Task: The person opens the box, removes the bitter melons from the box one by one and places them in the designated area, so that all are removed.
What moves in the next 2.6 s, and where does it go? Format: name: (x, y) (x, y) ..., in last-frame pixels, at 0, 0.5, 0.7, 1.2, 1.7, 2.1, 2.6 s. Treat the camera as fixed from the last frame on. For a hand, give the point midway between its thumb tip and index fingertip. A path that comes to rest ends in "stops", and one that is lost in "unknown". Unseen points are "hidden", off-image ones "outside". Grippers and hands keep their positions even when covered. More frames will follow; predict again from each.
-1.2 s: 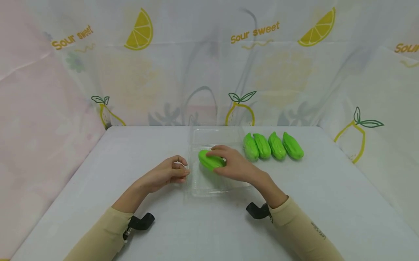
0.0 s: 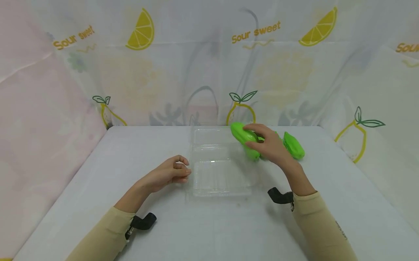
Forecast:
green bitter melon: (244, 135) (267, 128) (279, 128) (301, 133) (308, 140) (305, 145) (305, 146)
right hand: (242, 136) (265, 128) (277, 127) (300, 130) (307, 137) (305, 142) (306, 140)

